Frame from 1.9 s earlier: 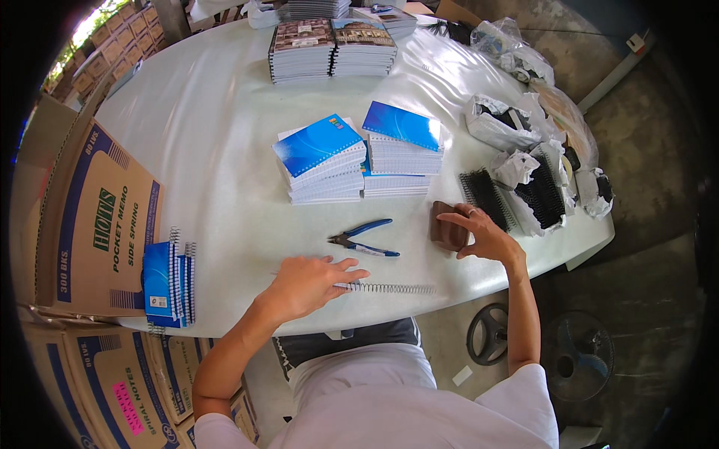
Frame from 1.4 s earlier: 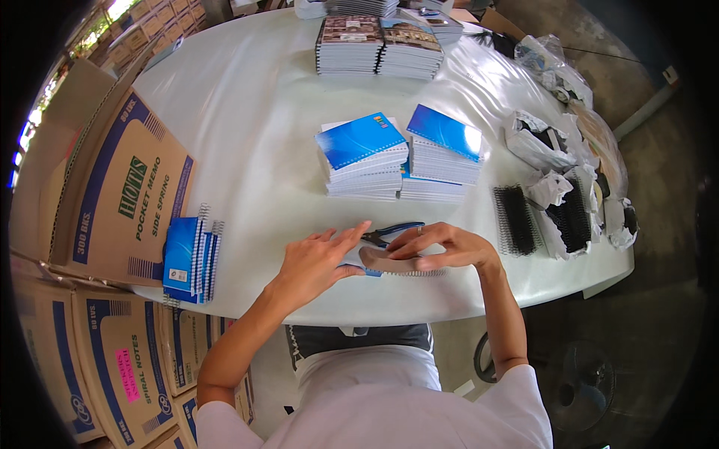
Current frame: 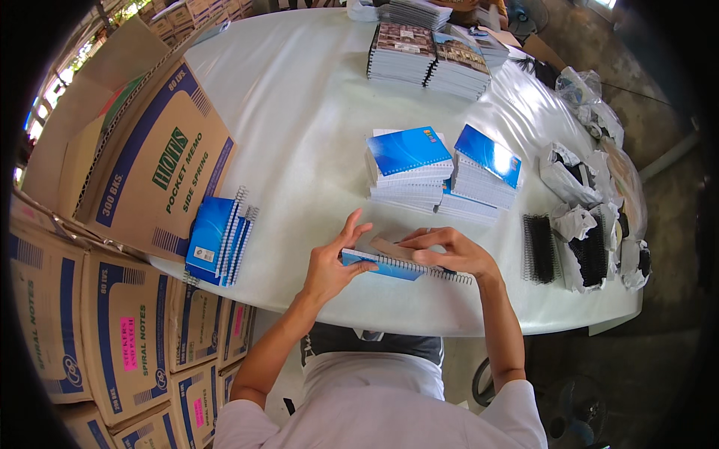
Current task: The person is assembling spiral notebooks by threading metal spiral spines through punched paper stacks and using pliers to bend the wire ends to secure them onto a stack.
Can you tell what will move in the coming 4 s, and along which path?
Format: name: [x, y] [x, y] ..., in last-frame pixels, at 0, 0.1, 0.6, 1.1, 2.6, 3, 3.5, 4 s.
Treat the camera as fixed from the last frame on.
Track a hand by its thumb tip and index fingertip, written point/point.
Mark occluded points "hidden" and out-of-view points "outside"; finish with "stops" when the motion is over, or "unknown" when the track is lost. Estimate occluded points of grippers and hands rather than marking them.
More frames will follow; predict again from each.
blue-handled pliers: [423, 246] [423, 246] [423, 246] [423, 246] [398, 257] [417, 247] stops
brown rubber pad: [400, 250] [397, 255] [379, 246] [369, 240] [484, 266] stops
blue pocket notebook: [380, 265] [378, 263] [379, 263] [385, 265] [309, 223] [261, 245] [211, 229] [207, 237]
metal spiral coil: [422, 271] [419, 275] [403, 274] [399, 266] [330, 226] [269, 244] [233, 229] [228, 234]
left hand: [376, 271]/[356, 207] [375, 270]/[354, 206] [373, 266]/[345, 204] [369, 259]/[331, 200] [307, 254]/[310, 221] [220, 252]/[224, 212] [221, 268]/[220, 245] [299, 238]/[312, 218]
right hand: [412, 264]/[400, 253] [410, 267]/[398, 254] [403, 262]/[392, 250] [386, 257]/[379, 240] [399, 266]/[390, 252] [290, 258]/[279, 215] [300, 241]/[271, 235] [396, 184]/[376, 162]

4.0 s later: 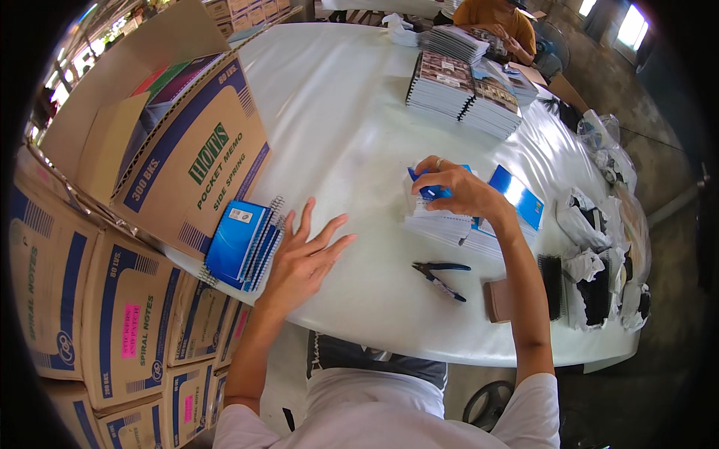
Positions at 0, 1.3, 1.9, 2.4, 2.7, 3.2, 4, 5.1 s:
blue pocket notebook: [436, 183] [437, 186] [436, 185] [436, 183] [435, 180] [477, 200] [403, 293] [406, 296]
left hand: [332, 255]/[349, 237] [417, 209]/[399, 170] [415, 208]/[397, 171] [418, 193]/[392, 157] [422, 191]/[396, 143] [451, 251]/[474, 218] [389, 294]/[364, 236] [429, 307]/[440, 275]
right hand: [430, 214]/[413, 190] [435, 208]/[426, 171] [437, 201]/[426, 169] [431, 202]/[425, 171] [428, 197]/[423, 176] [492, 193]/[495, 196] [414, 304]/[426, 294] [552, 273]/[555, 271]

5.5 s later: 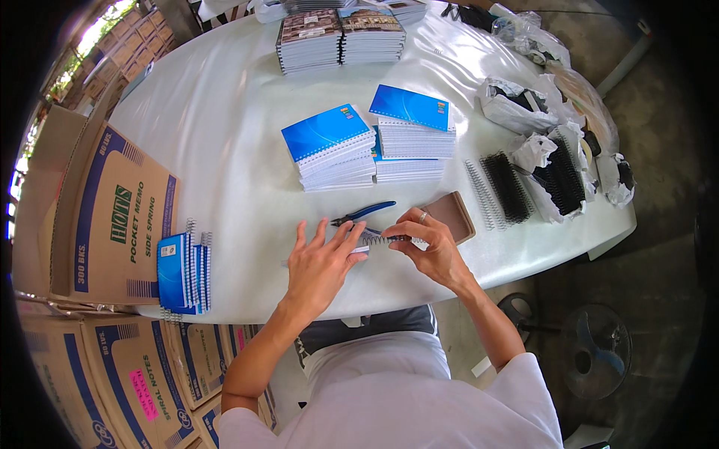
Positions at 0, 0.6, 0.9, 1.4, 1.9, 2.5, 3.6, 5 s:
brown rubber pad: [448, 219] [448, 219] [448, 219] [448, 219] [371, 243] [336, 243] [304, 242] [407, 234]
blue pocket notebook: [333, 254] [327, 256] [326, 258] [328, 266] [326, 258] [313, 257] [315, 250] [273, 220]
metal spiral coil: [393, 239] [390, 240] [386, 248] [396, 273] [390, 257] [377, 252] [352, 255] [282, 218]
left hand: [361, 257]/[362, 221] [362, 257]/[361, 220] [363, 259]/[366, 224] [360, 273]/[370, 252] [351, 270]/[343, 209] [337, 263]/[323, 198] [325, 255]/[280, 200] [285, 250]/[277, 219]
right hand: [395, 248]/[386, 235] [393, 250]/[384, 239] [385, 253]/[382, 238] [409, 259]/[393, 244] [388, 247]/[373, 241] [374, 238]/[354, 234] [343, 241]/[336, 233] [413, 226]/[408, 197]

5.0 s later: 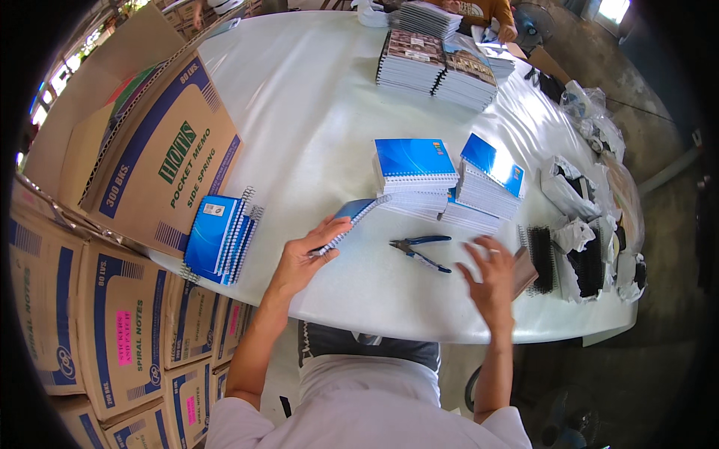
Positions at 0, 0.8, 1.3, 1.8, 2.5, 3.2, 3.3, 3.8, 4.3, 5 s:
blue-handled pliers: [419, 249] [362, 283] [426, 260] stops
blue pocket notebook: [346, 221] [339, 226] [211, 227] [208, 233] stops
metal spiral coil: [353, 222] [354, 228] [228, 231] stops
left hand: [343, 253]/[345, 221] [327, 256]/[336, 214] [235, 283]/[221, 229] [314, 252]/[326, 219] [320, 252]/[339, 228] [337, 248]/[357, 226] [353, 237]/[369, 211] [385, 186]/[374, 155] stops
right hand: [460, 271]/[466, 243] [370, 289]/[359, 270] [427, 257]/[422, 238] [405, 189]/[388, 178] [405, 184]/[387, 172] [404, 178]/[387, 169] [406, 177]/[388, 166] [401, 186]/[384, 174] stops

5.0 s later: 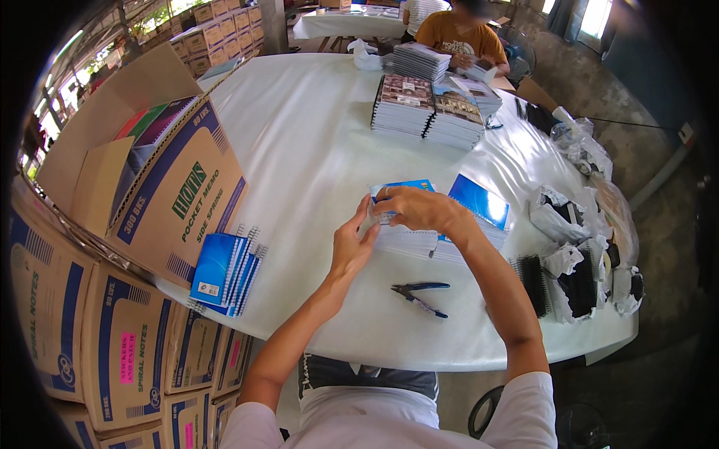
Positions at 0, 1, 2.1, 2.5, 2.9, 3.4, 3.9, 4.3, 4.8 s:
blue pocket notebook: [403, 195] [403, 194] [401, 195] [436, 192] [382, 305] [369, 312] stops
metal spiral coil: hidden hidden hidden hidden hidden hidden hidden [519, 273] [542, 267]
left hand: [377, 227]/[366, 193] [377, 219]/[368, 179] [386, 211]/[361, 168] [427, 236]/[433, 194] [368, 312]/[374, 272] [399, 324]/[409, 286] [397, 321]/[405, 286] stops
right hand: [391, 226]/[379, 218] [391, 224]/[375, 216] [391, 212]/[376, 201] [466, 185]/[471, 164] [398, 310]/[409, 294] [435, 308]/[437, 295] [509, 268]/[516, 268] [524, 258]/[527, 258] [559, 248]/[555, 238]

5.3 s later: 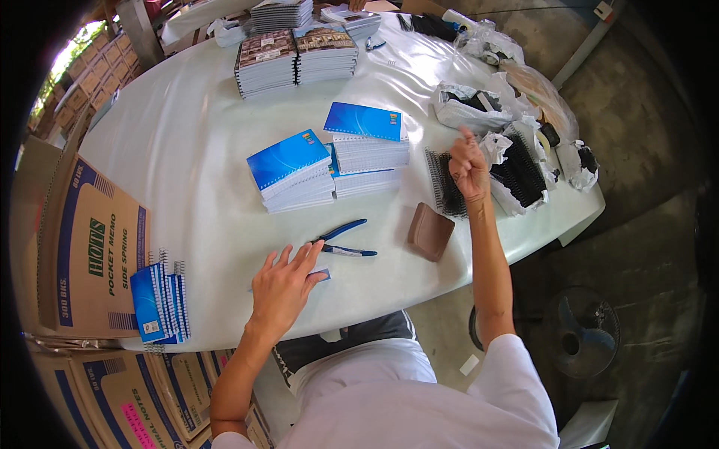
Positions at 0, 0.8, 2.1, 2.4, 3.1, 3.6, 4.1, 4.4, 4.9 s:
brown rubber pad: [430, 231] [430, 231] [430, 231] [430, 231] [386, 238] [296, 270] [285, 247] [267, 252] [260, 246]
blue pocket notebook: [292, 281] [291, 281] [291, 282] [291, 280] [297, 290] [291, 280] [292, 270] [293, 266] [290, 258]
metal spiral coil: [461, 168] [445, 158] [369, 250] [368, 260] [363, 281] [344, 271] [350, 263] [333, 251] [326, 246]
left hand: [321, 277]/[319, 238] [321, 276]/[316, 238] [322, 274]/[323, 240] [319, 279]/[323, 248] [322, 304]/[327, 252] [311, 287]/[293, 228] [306, 275]/[286, 215] [303, 274]/[283, 215] [292, 260]/[239, 208]
right hand: [458, 147]/[448, 136] [439, 141]/[424, 142] [340, 270]/[334, 257] [338, 273]/[334, 264] [414, 253]/[402, 235] [342, 265]/[329, 258] [326, 245]/[322, 241] [325, 235]/[314, 242] [305, 230]/[304, 233]

